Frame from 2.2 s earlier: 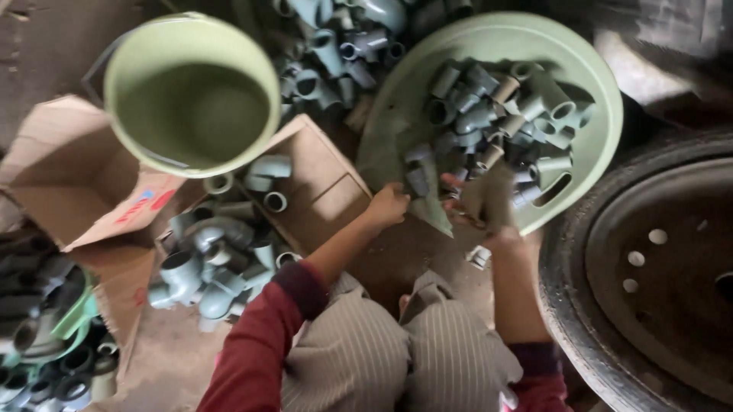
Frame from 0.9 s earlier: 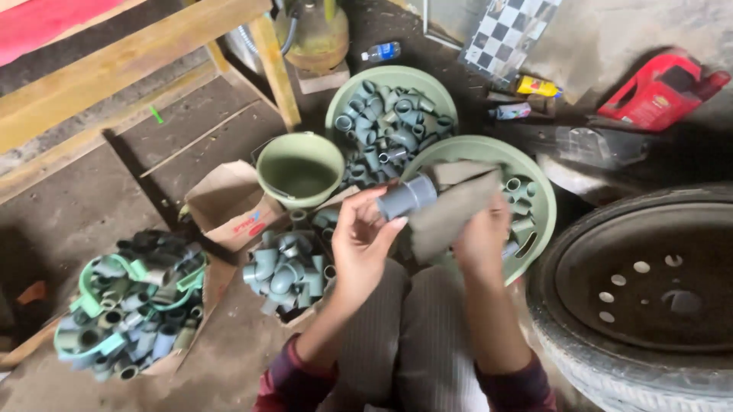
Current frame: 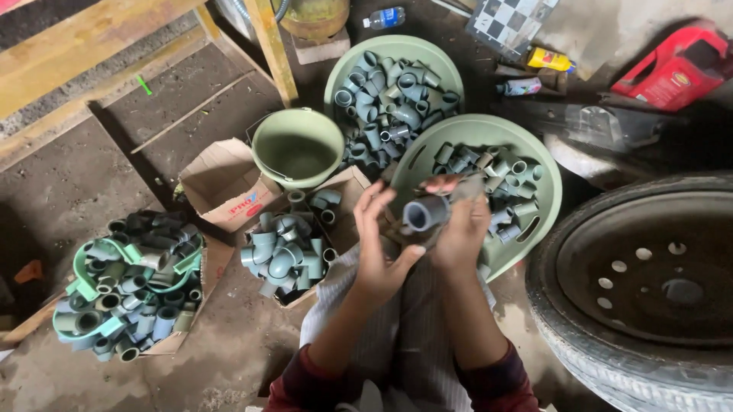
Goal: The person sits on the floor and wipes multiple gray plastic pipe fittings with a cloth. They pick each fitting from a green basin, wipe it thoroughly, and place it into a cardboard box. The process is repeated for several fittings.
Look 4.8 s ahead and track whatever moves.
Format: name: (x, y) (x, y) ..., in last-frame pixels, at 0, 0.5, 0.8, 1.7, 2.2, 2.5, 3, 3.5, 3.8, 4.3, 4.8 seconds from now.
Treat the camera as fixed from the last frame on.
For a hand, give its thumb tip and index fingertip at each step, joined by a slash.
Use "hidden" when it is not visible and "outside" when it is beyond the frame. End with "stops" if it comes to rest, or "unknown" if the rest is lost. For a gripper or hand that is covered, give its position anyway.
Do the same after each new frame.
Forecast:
gray plastic pipe fitting: (426, 213) (416, 209) (437, 213) (409, 225) (401, 221) (416, 212) (376, 198) (388, 218) (378, 221) (392, 226) (378, 211)
gray-brown wiping cloth: (452, 200) (407, 236) (409, 226) (419, 216) (419, 213) (433, 200) (443, 202) (424, 225) (416, 235) (414, 242) (400, 241)
left hand: (423, 246)/(391, 194) (377, 214)/(389, 208) (386, 240)/(403, 212) (402, 231)/(396, 187) (393, 223)/(393, 211) (411, 236)/(408, 199) (383, 205)/(342, 158) (363, 217)/(367, 189) (365, 218)/(363, 212) (398, 227)/(387, 226) (377, 210)/(374, 204)
right hand: (464, 188)/(445, 191) (449, 219)/(439, 203) (471, 211)/(458, 200) (435, 228)/(418, 223) (417, 216)/(408, 196) (443, 204)/(431, 184) (445, 219)/(451, 218) (386, 242)/(402, 205) (384, 254)/(406, 220) (392, 235)/(399, 221) (399, 222)/(397, 209)

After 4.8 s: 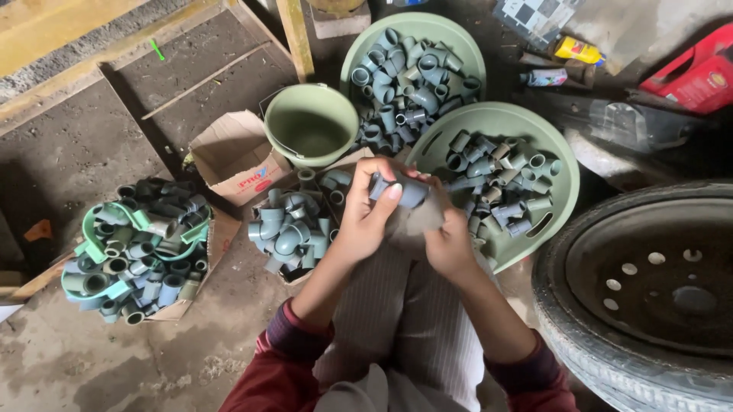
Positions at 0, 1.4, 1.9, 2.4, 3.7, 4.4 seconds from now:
gray plastic pipe fitting: (397, 189) (387, 217) (377, 202) (414, 226) (418, 232) (397, 249)
gray-brown wiping cloth: (417, 222) (394, 206) (401, 225) (446, 206) (433, 225) (409, 255)
left hand: (399, 186)/(395, 180) (372, 210)/(401, 184) (346, 181)/(368, 151) (434, 267)/(412, 170) (405, 221)/(440, 180) (397, 269)/(422, 275)
right hand: (417, 203)/(416, 189) (405, 228)/(402, 220) (402, 223)/(408, 250) (426, 214)/(429, 206) (406, 229)/(406, 205) (411, 258)/(411, 268)

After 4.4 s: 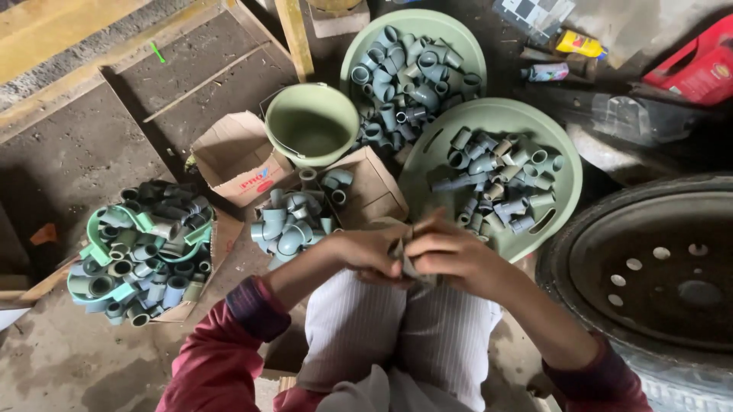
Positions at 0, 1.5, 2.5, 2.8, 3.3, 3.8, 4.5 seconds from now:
gray plastic pipe fitting: (400, 251) (422, 222) (407, 241) (409, 237) (414, 235) (416, 239) (399, 243)
gray-brown wiping cloth: (412, 257) (429, 237) (442, 246) (438, 243) (434, 248) (441, 254) (428, 243)
left hand: (401, 271)/(426, 276) (416, 214)/(406, 162) (392, 205)/(415, 185) (387, 211)/(399, 183) (395, 222)/(392, 178) (395, 225)/(396, 181) (377, 217)/(406, 215)
right hand: (415, 260)/(414, 271) (417, 221)/(425, 223) (426, 244)/(422, 243) (425, 232)/(421, 223) (416, 256)/(425, 215) (442, 248)/(426, 214) (429, 242)/(435, 227)

